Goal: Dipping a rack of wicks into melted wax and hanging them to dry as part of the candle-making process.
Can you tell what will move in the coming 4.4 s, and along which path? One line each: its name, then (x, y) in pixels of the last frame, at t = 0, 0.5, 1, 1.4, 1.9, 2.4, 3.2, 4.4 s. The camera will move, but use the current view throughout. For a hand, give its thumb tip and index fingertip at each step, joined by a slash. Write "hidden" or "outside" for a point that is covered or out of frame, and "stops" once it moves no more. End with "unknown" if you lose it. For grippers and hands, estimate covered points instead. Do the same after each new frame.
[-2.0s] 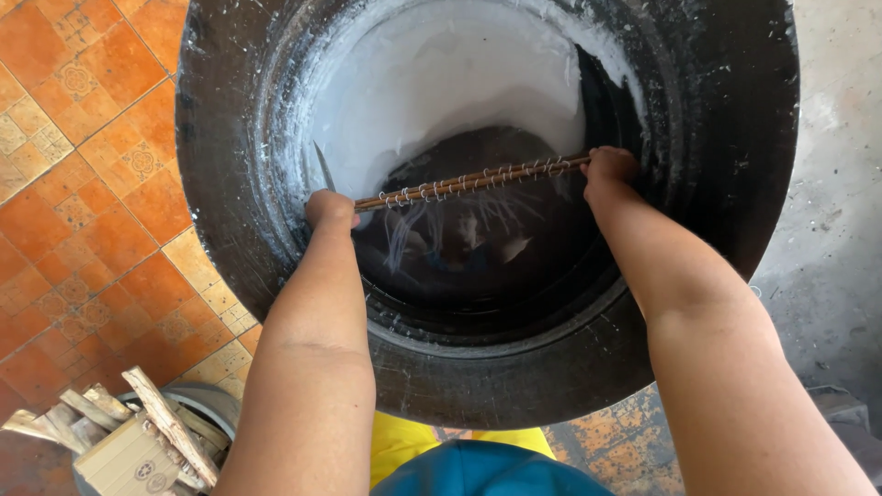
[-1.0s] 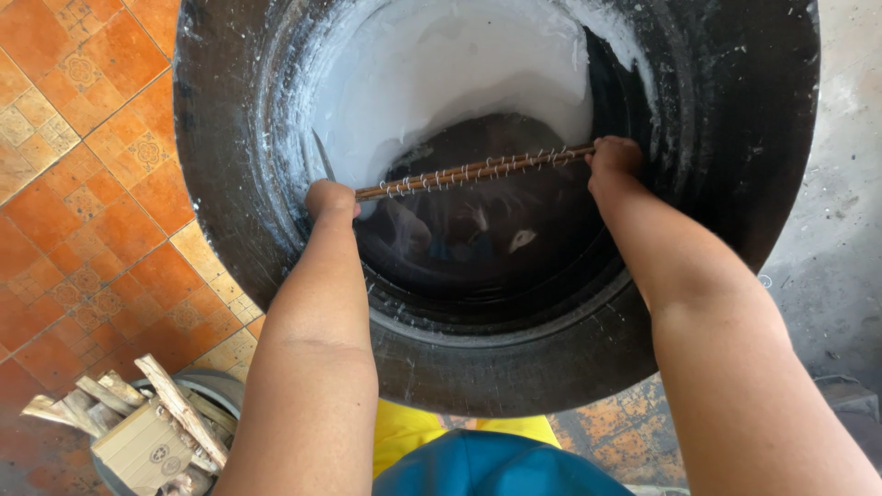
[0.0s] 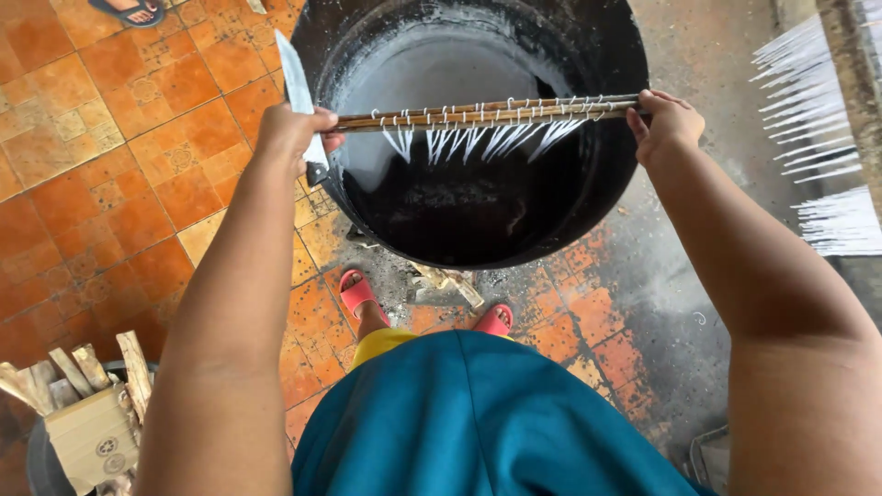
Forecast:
bundle of wooden rods with wicks: (482, 113) (484, 195) (485, 217) (486, 225) stops
knife with black handle: (299, 96) (301, 194) (310, 221) (316, 231) (331, 208) (468, 214) (469, 169) hidden
left hand: (335, 118)/(329, 119) (339, 205)/(331, 205) (345, 232)/(337, 230) (350, 238)/(341, 236) (361, 207)/(351, 207) (458, 224)/(447, 218) (461, 179)/(454, 172) unknown
right hand: (641, 94)/(649, 93) (635, 167)/(641, 170) (630, 189)/(636, 192) (628, 196)/(633, 198) (644, 191)/(664, 197) (503, 258)/(518, 213) (502, 263)/(519, 214) (512, 262)/(528, 211)

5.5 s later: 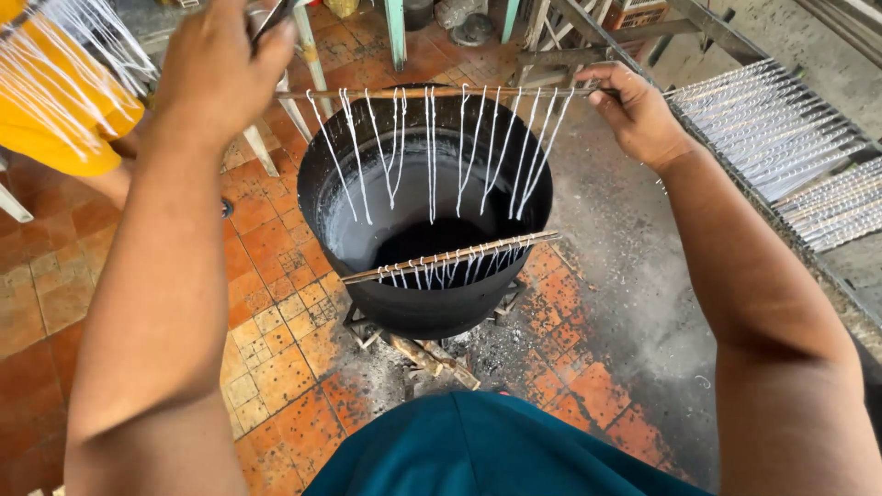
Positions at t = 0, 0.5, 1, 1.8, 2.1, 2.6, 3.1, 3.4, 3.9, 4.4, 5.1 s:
single wooden rod with wicks: (436, 92) (438, 57) (474, 69) (466, 96) (448, 97) (411, 101) (404, 108) (398, 110) (400, 114) (414, 111) (437, 82)
knife with black handle: (276, 17) (379, 221) (530, 201) (521, 241) (478, 279) (520, 160) (504, 146) (505, 153) (455, 157) (427, 171) (456, 278)
left hand: (296, 44)/(275, 24) (358, 255)/(362, 224) (477, 250)/(508, 202) (474, 285)/(511, 236) (444, 317)/(470, 273) (468, 245)/(499, 167) (458, 247)/(483, 167) (447, 249)/(477, 167) (427, 246)/(438, 166) (403, 260)/(410, 183) (423, 324)/(447, 275)
right hand: (593, 98)/(578, 82) (621, 84)/(602, 79) (663, 88)/(651, 75) (627, 57)/(641, 72) unknown

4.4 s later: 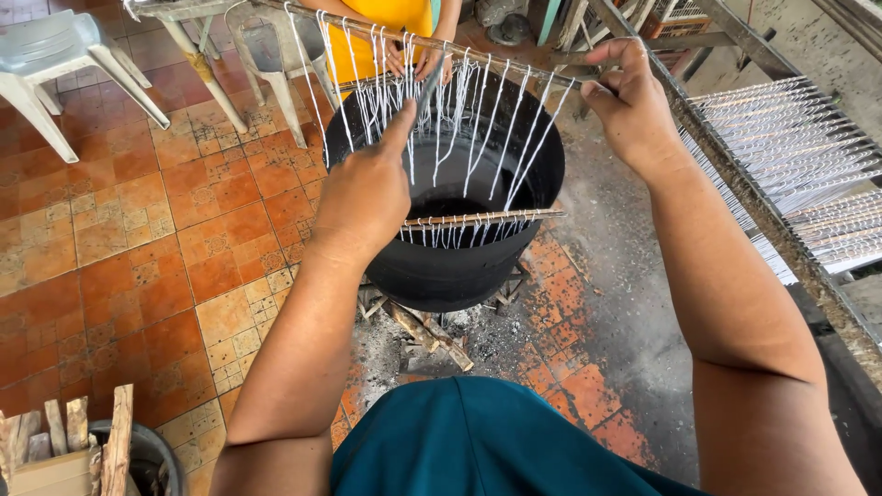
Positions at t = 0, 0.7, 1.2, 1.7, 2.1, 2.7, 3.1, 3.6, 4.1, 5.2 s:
single wooden rod with wicks: (425, 41) (447, 14) (437, 13) (443, 11) (428, 22) (442, 30) (446, 38) (450, 36) (448, 44) (439, 40)
knife with black handle: (427, 91) (450, 224) (501, 173) (437, 201) (423, 177) (393, 96) (434, 73) (404, 41) (420, 57) (421, 31)
left hand: (397, 171)/(411, 102) (414, 261)/(443, 221) (459, 223)/(493, 172) (392, 255)/(427, 204) (395, 222)/(418, 171) (369, 181)/(370, 114) (396, 158)/(414, 85) (400, 97)/(387, 78) (406, 114)/(399, 105) (429, 59)/(418, 60)
right hand: (586, 84)/(590, 64) (596, 59)/(595, 42) (583, 58)/(577, 52) (589, 55)/(592, 27) (582, 62)/(586, 32) (591, 74)/(603, 41) (601, 81)/(614, 48) (611, 84)/(623, 55) (612, 92)/(626, 61) (607, 91)/(620, 63)

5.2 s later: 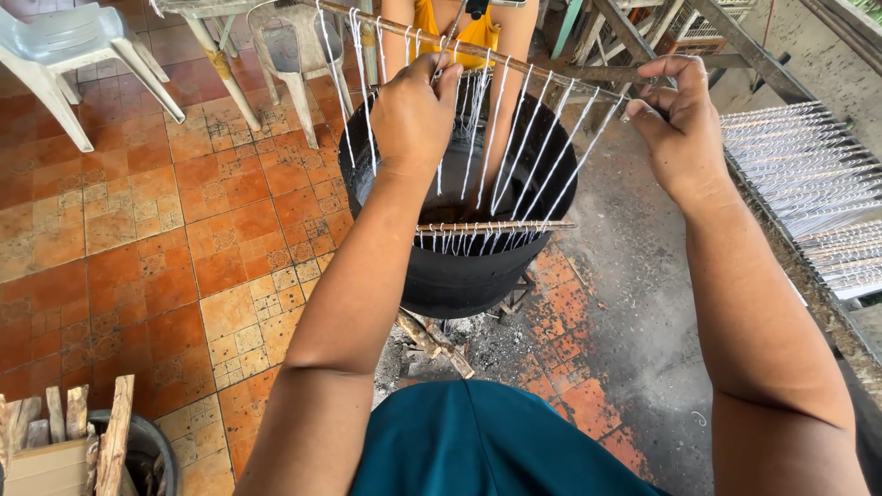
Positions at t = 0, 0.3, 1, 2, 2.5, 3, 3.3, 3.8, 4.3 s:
single wooden rod with wicks: (466, 48) (463, 49) (461, 56) (468, 50) (480, 48) (480, 78) (481, 72) (503, 47) (502, 51)
knife with black handle: (448, 39) (458, 41) (414, 53) (430, 199) (389, 137) (421, 101) (402, 134) (413, 205) (412, 116)
left hand: (455, 66)/(444, 67) (462, 62)/(454, 70) (435, 90)/(421, 84) (413, 228)/(415, 219) (369, 193)/(372, 175) (392, 149)/(400, 134) (378, 174)/(382, 158) (385, 233)/(398, 218) (392, 165)/(393, 148)
right hand: (631, 105)/(645, 79) (630, 107)/(643, 80) (629, 112)/(641, 87) (637, 106)/(650, 79) (648, 101)/(660, 73) (641, 125)/(651, 97) (643, 124)/(652, 96) (662, 102)/(679, 74) (669, 108)/(682, 79)

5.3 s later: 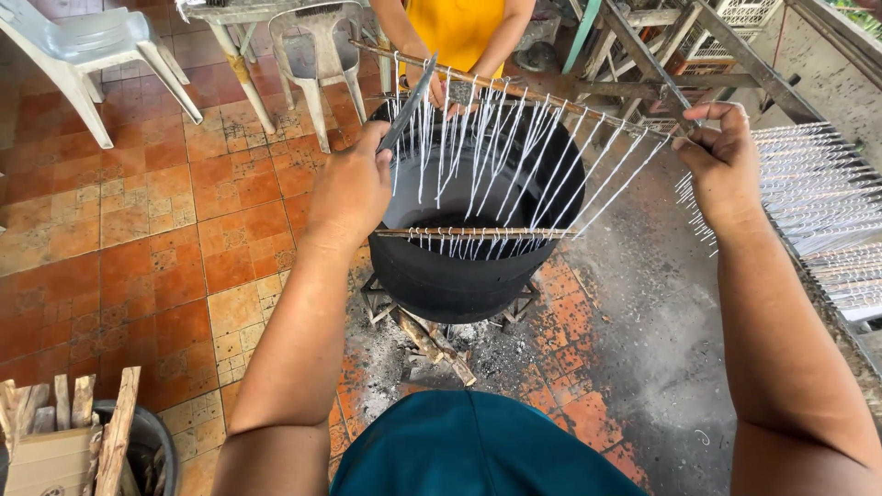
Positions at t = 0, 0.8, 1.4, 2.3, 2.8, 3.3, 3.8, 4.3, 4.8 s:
single wooden rod with wicks: (521, 91) (524, 98) (525, 89) (538, 66) (531, 86) (531, 86) (531, 74) (523, 89) (527, 69)
knife with black handle: (407, 107) (402, 100) (396, 114) (402, 183) (429, 93) (450, 108) (442, 197) (461, 163) (453, 230)
left hand: (384, 153)/(388, 132) (382, 148)/(382, 123) (379, 157)/(381, 137) (388, 211)/(393, 206) (403, 146)/(405, 117) (419, 160)/(424, 130) (416, 225)/(425, 213) (429, 206)/(433, 183) (419, 261)/(434, 246)
right hand: (677, 147)/(690, 119) (680, 149)/(692, 123) (681, 148)/(693, 122) (703, 135)/(718, 106) (691, 146)/(704, 120) (689, 147)/(701, 121) (692, 137)/(706, 112) (684, 147)/(695, 121) (693, 136)/(706, 109)

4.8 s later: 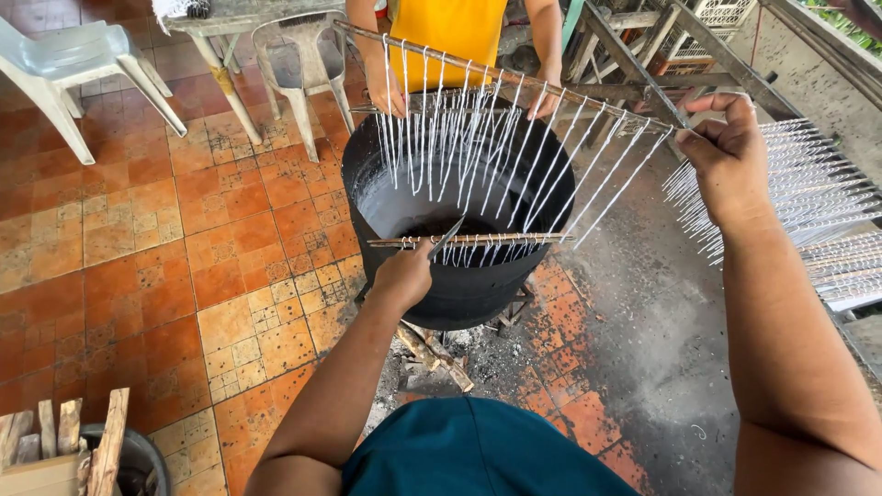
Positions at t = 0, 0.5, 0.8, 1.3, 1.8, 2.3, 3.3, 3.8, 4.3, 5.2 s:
single wooden rod with wicks: (513, 77) (517, 90) (523, 93) (596, 155) (765, 301) outside outside outside outside outside
knife with black handle: (445, 238) (523, 197) (516, 236) (508, 224) (780, 215) outside (774, 201) outside outside (814, 294)
left hand: (412, 271)/(427, 255) (477, 241)/(488, 220) (471, 260)/(490, 254) (449, 239)/(483, 215) (719, 276)/(725, 276) (843, 331)/(856, 281) (768, 226)/(749, 240) outside outside (818, 314)/(820, 308)
right hand: (678, 138)/(690, 112) (671, 158)/(683, 137) (677, 170)/(689, 153) (756, 283)/(779, 254) outside outside outside outside outside outside

